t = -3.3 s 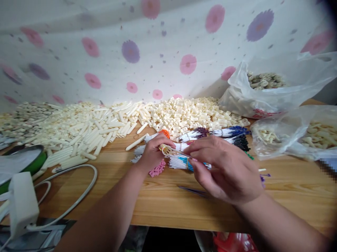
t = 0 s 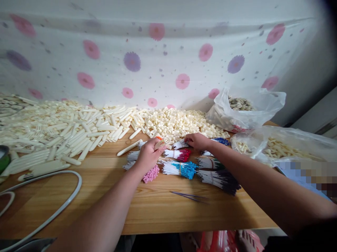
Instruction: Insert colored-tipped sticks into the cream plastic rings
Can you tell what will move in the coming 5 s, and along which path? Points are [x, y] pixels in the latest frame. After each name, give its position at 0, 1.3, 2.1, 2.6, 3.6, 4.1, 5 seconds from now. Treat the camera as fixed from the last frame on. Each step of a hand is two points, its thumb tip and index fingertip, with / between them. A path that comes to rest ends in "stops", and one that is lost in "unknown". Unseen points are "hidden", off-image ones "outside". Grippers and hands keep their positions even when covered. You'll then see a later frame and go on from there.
cream plastic slotted barrel: [159, 144] [163, 144] [161, 147] [161, 152] [170, 149] [171, 151] [168, 145]
dark plum-tipped stick: hidden [189, 155] [170, 151] hidden hidden hidden hidden
left hand: [165, 146]/[162, 148] [168, 148]/[167, 151] [171, 151]/[170, 156] [168, 148]/[169, 149] [168, 153]/[173, 144] [170, 154]/[172, 147] [163, 148]/[168, 151]
right hand: [190, 143]/[185, 143] [198, 145]/[192, 148] [177, 147]/[172, 143] unknown

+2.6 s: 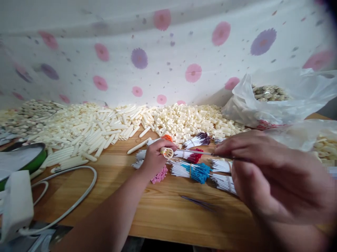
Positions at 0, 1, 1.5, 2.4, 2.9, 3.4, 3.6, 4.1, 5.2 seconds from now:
cream plastic slotted barrel: [167, 152] [175, 150] [177, 152] [174, 145] [176, 153] [180, 156] [182, 157] [184, 157] [170, 150]
metal tweezers: [197, 202] [197, 202] [197, 202] [197, 202] [201, 203] [230, 176] [228, 175] [226, 172] [198, 207]
left hand: [175, 148]/[176, 148] [173, 154]/[181, 143] [176, 155]/[179, 147] [167, 148]/[175, 151] [169, 157]/[180, 161] unknown

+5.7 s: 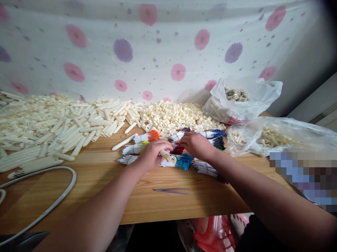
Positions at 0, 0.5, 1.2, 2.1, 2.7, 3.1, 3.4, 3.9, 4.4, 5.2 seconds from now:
cream plastic slotted barrel: [168, 157] [172, 160] [164, 147] [158, 149] [159, 151] [162, 150] [167, 144] [169, 143] [162, 137] [171, 158]
red-tipped stick: hidden hidden [173, 148] [196, 144] [176, 151] [172, 149] hidden hidden hidden hidden
left hand: [166, 153]/[174, 151] [164, 156]/[174, 152] [172, 150]/[170, 153] [169, 145]/[167, 148] [169, 146]/[168, 151] [168, 148]/[168, 149] [168, 150]/[170, 138] [167, 146]/[168, 141] [161, 139]/[161, 139] [178, 166]/[179, 166]

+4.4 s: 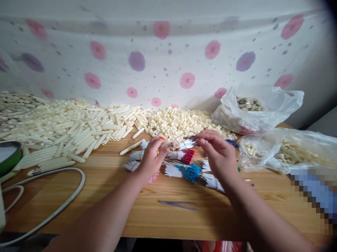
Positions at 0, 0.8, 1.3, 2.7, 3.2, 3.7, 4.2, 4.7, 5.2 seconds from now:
cream plastic slotted barrel: [171, 146] [178, 168] [175, 157] [169, 159] [177, 156] [177, 154] [178, 150] [222, 165] [228, 191]
left hand: [170, 148]/[169, 148] [185, 178]/[186, 179] [181, 164]/[179, 169] [177, 157]/[176, 158] [174, 160]/[179, 149] [173, 157]/[173, 147] [175, 155]/[175, 156] [233, 177]/[229, 182] [225, 191]/[227, 194]
right hand: [196, 144]/[192, 144] [203, 161]/[201, 164] [188, 161]/[185, 164] [189, 170]/[182, 165] [190, 160]/[188, 159] [188, 161]/[183, 159] [233, 174]/[231, 179] [243, 182]/[238, 182] [234, 180]/[234, 182]

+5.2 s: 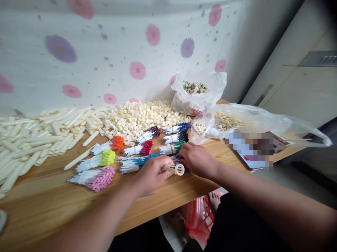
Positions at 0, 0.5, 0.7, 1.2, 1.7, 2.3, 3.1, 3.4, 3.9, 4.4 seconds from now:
cream plastic slotted barrel: [175, 169] [164, 154] [170, 159] [159, 153] [153, 156] [156, 161] [166, 157] [166, 157] [166, 154] [167, 154]
purple-tipped stick: hidden [188, 154] [167, 172] [170, 159] [165, 158] [171, 170] [176, 159] hidden hidden hidden
left hand: [172, 170]/[174, 172] [169, 161]/[170, 164] [174, 164]/[170, 169] [171, 160]/[169, 166] [170, 160]/[169, 164] [163, 156]/[164, 159] [161, 160]/[168, 150] [163, 161]/[167, 152] [164, 158]/[165, 151] [165, 158]/[167, 151]
right hand: [183, 157]/[184, 159] [196, 146]/[196, 151] [184, 158]/[183, 164] [175, 155]/[176, 152] [170, 157]/[169, 158] [197, 187]/[190, 185] [180, 159]/[177, 158] [180, 159]/[175, 160] [179, 155]/[175, 158] [180, 154]/[175, 156]

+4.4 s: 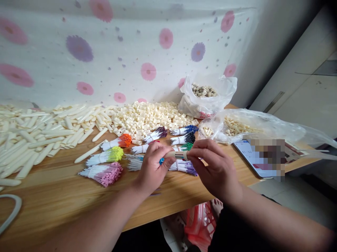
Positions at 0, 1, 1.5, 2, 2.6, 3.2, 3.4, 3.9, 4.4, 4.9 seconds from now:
cream plastic slotted barrel: [178, 155] [169, 149] [181, 169] [182, 167] [166, 155] [164, 158] [167, 162] [168, 163] [173, 160] [177, 157]
green-tipped stick: hidden hidden hidden [195, 141] [182, 158] [218, 164] [202, 178] [188, 173] [182, 164] hidden
left hand: [176, 159]/[176, 152] [173, 153]/[170, 154] [173, 163]/[179, 162] [171, 163]/[178, 162] [181, 163]/[179, 168] [173, 155]/[174, 158] [175, 156]/[175, 160] [174, 156]/[175, 162] [178, 162]/[176, 156] [175, 162]/[176, 151]
right hand: [192, 156]/[187, 157] [198, 145]/[196, 147] [189, 147]/[188, 149] [205, 140]/[203, 143] [188, 162]/[184, 156] [230, 179]/[226, 168] [220, 205]/[213, 192] [202, 186]/[191, 192] [192, 168]/[182, 166] [192, 160]/[189, 163]

